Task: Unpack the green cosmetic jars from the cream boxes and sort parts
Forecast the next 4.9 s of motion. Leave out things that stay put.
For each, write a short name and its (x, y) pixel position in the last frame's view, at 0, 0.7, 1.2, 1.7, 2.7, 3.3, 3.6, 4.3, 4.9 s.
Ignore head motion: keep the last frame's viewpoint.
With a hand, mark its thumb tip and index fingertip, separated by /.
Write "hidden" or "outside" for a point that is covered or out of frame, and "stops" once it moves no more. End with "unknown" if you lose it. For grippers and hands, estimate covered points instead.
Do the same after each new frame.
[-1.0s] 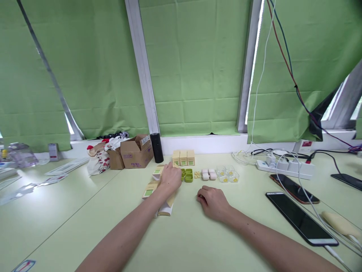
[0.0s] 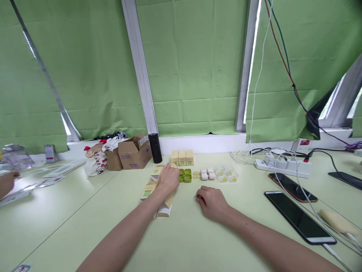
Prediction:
cream carton with green label: (189, 159) (189, 159) (189, 159) (189, 159) (196, 152) (203, 195) (203, 193) stops
left hand: (175, 178)/(178, 179) (185, 164)/(187, 155) (185, 164)/(187, 154) (188, 163)/(189, 158) (192, 152)/(193, 146) (198, 196)/(201, 186) (195, 194)/(196, 180) (192, 196)/(194, 184) (196, 197)/(194, 183)
right hand: (200, 198)/(199, 200) (200, 198)/(199, 200) (200, 198)/(199, 200) (200, 198)/(200, 200) (202, 196)/(201, 197) (213, 189)/(210, 189) (214, 194)/(209, 186) (211, 195)/(208, 182) (212, 187)/(209, 180)

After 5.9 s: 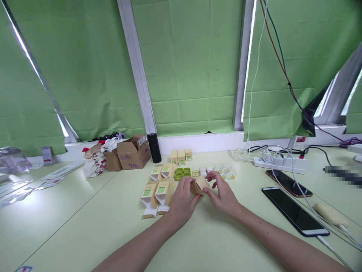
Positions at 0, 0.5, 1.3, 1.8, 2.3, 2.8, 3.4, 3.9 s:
right hand: (206, 188)/(207, 177) (205, 193)/(206, 181) (211, 183)/(210, 177) (219, 179)/(213, 173) (218, 186)/(206, 182) (212, 192)/(212, 195) (208, 195)/(204, 189) (208, 188)/(207, 190)

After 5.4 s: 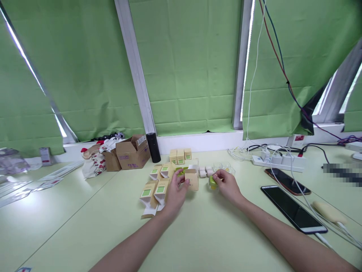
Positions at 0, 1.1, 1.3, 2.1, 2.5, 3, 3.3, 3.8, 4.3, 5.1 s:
cream carton with green label: (191, 180) (197, 184) (198, 183) (200, 177) stops
left hand: (190, 178)/(184, 170) (191, 179)/(193, 177) (190, 180)/(192, 177) (198, 189)/(195, 175) (198, 189)/(195, 175) (198, 188)/(194, 175) (199, 189)/(194, 176) (199, 189)/(195, 176) (199, 192)/(195, 176) (196, 188)/(195, 178)
right hand: (214, 175)/(215, 180) (202, 184)/(201, 182) (204, 182)/(203, 181) (206, 179)/(205, 177) (204, 182)/(204, 177) (202, 182)/(204, 177) (202, 182)/(204, 179) (203, 181)/(204, 178) (206, 177)/(205, 177) (206, 178)/(204, 178)

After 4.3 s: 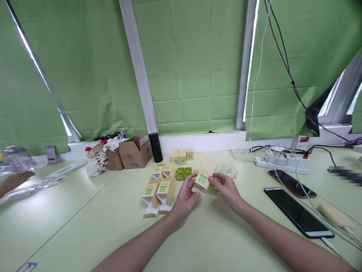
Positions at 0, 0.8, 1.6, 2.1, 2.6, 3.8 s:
cream carton with green label: (203, 179) (203, 178) (202, 181) (200, 180) (200, 180) (202, 191)
left hand: (202, 192)/(198, 176) (199, 189)/(197, 178) (205, 193)/(197, 178) (196, 182)/(192, 176) (196, 184)/(191, 175) (188, 185)/(193, 190)
right hand: (209, 177)/(208, 178) (209, 178)/(207, 178) (208, 178)/(208, 179) (207, 182)/(208, 183) (208, 181)/(213, 189) (211, 186)/(208, 174)

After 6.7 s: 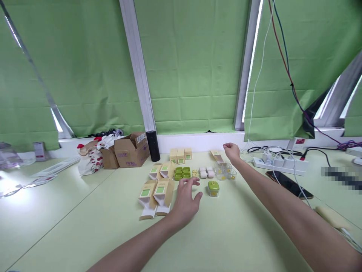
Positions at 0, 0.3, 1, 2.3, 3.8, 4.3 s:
green-lidded cosmetic jar with white inner cup: (213, 187) (213, 187) (202, 180) (204, 183) (200, 187) (192, 176)
clear plastic outer jar shell: (213, 193) (213, 193) (203, 185) (207, 184) (204, 187) (206, 178)
left hand: (198, 193)/(200, 182) (211, 196)/(210, 180) (200, 181)/(197, 175) (199, 183)/(200, 178) (194, 184)/(196, 188) (186, 175)/(186, 177)
right hand: (223, 145)/(223, 146) (220, 157)/(220, 156) (204, 184)/(203, 178) (206, 190)/(210, 172) (203, 195)/(204, 178) (208, 189)/(209, 172)

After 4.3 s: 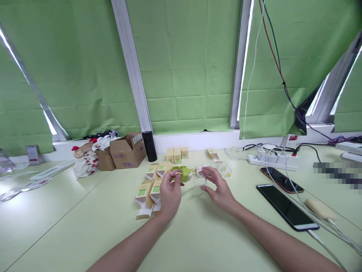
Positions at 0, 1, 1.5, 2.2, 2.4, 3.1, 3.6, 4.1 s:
green-lidded cosmetic jar with white inner cup: (186, 175) (190, 183) (191, 183) (190, 181) (191, 182) (196, 184) (198, 185) (198, 186)
clear plastic outer jar shell: (200, 176) (231, 176) (231, 178) stops
left hand: (180, 174)/(180, 176) (188, 177)/(185, 183) (188, 178)/(186, 183) (188, 179)/(187, 184) (189, 181)/(188, 184) (190, 179)/(190, 189) (191, 180)/(190, 180) (195, 184)/(195, 180)
right hand: (202, 186)/(203, 170) (240, 176)/(235, 177) (241, 180)/(235, 179) (222, 173)/(217, 170) (208, 183)/(201, 178) (202, 186)/(197, 179) (201, 183)/(198, 182) (197, 190)/(200, 183)

